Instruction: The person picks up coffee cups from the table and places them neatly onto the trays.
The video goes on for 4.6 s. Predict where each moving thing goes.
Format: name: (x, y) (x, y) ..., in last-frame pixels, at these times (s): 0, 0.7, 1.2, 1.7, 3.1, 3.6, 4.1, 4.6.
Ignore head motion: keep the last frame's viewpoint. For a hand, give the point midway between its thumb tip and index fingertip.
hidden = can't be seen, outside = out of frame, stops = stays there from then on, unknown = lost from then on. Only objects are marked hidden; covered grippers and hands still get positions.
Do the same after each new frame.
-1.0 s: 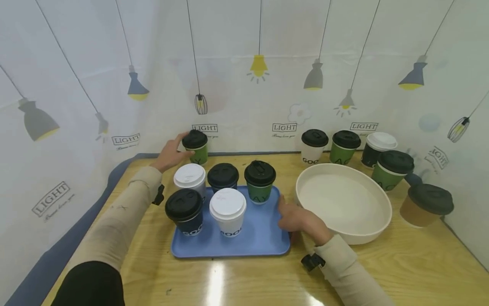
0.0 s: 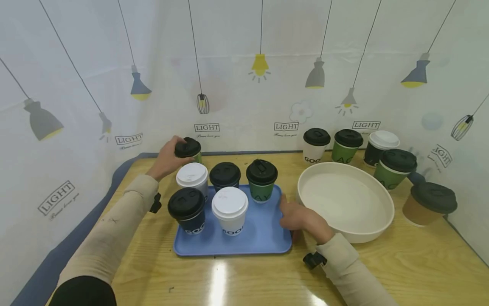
green coffee cup with black lid: (189, 151) (169, 171) (155, 189) (141, 226) (270, 218) (270, 211) stops
left hand: (193, 150) (173, 164) (162, 183) (154, 219) (273, 209) (269, 208) (243, 214) (152, 169)
right hand: (282, 203) (281, 203) (282, 203) (282, 203) (273, 215) (278, 219) stops

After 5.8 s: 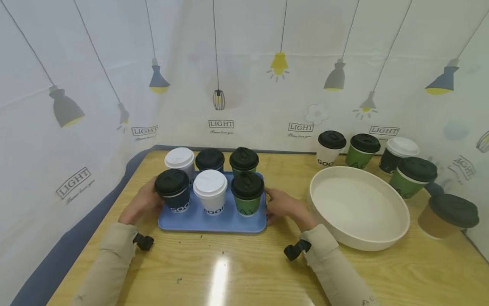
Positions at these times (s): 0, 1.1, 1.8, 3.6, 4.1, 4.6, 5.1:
green coffee cup with black lid: (248, 193) (212, 163) stops
blue rectangular tray: (214, 202) (185, 173) stops
round cream tray: (358, 207) (358, 207) (358, 207) (359, 207) (326, 205) (286, 204) (274, 206)
left hand: (171, 190) (144, 179) (157, 197) (316, 191) (284, 188) (249, 190) (237, 191)
right hand: (265, 196) (227, 176) (236, 176) (394, 196) (360, 195) (320, 191) (395, 162)

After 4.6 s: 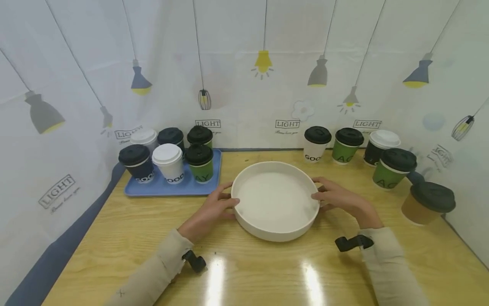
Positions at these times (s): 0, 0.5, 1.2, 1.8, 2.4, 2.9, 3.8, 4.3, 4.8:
round cream tray: (275, 201) (263, 203) stops
brown coffee cup with black lid: (426, 203) (426, 203) (426, 202) (408, 197) (331, 167) (265, 162) (241, 173) stops
left hand: (238, 189) (227, 190) stops
right hand: (308, 186) (376, 155) (417, 188) (400, 187) (326, 162) (264, 158) (243, 168) (244, 165) (295, 152)

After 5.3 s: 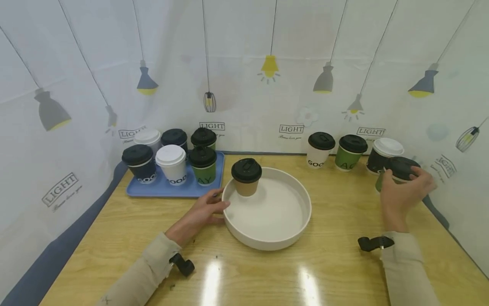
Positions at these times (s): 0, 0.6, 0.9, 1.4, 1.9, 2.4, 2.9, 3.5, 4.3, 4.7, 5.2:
large green coffee cup with black lid: (397, 175) (399, 175) (399, 176) (398, 176) (367, 167) (328, 154) (292, 157) (281, 170) (275, 172) stops
right hand: (393, 165) (399, 169) (398, 167) (394, 167) (364, 160) (326, 149) (291, 153) (281, 165) (278, 166) (278, 167) (295, 162)

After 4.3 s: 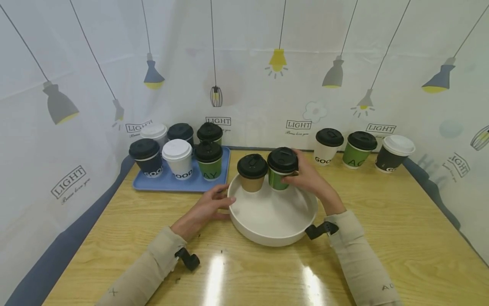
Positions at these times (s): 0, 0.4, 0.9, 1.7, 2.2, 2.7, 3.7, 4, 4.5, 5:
black coffee cup with white lid: (394, 154) (394, 154) (394, 154) (394, 154) (390, 152) (390, 158) (369, 172) (357, 162) (325, 166) (309, 179)
right hand: (285, 163) (285, 164) (302, 159) (386, 145) (385, 145) (383, 151) (364, 161) (352, 153) (322, 158) (305, 171)

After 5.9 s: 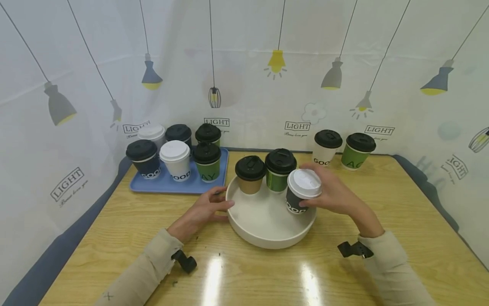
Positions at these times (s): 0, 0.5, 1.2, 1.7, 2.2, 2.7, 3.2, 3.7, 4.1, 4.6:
green coffee cup with black lid: (357, 150) (357, 150) (357, 150) (357, 150) (358, 150) (355, 152) (358, 165) (361, 177) (363, 175) (346, 176)
right hand: (299, 184) (298, 184) (323, 169) (363, 153) (356, 144) (348, 145) (352, 159) (353, 170) (353, 171) (338, 179)

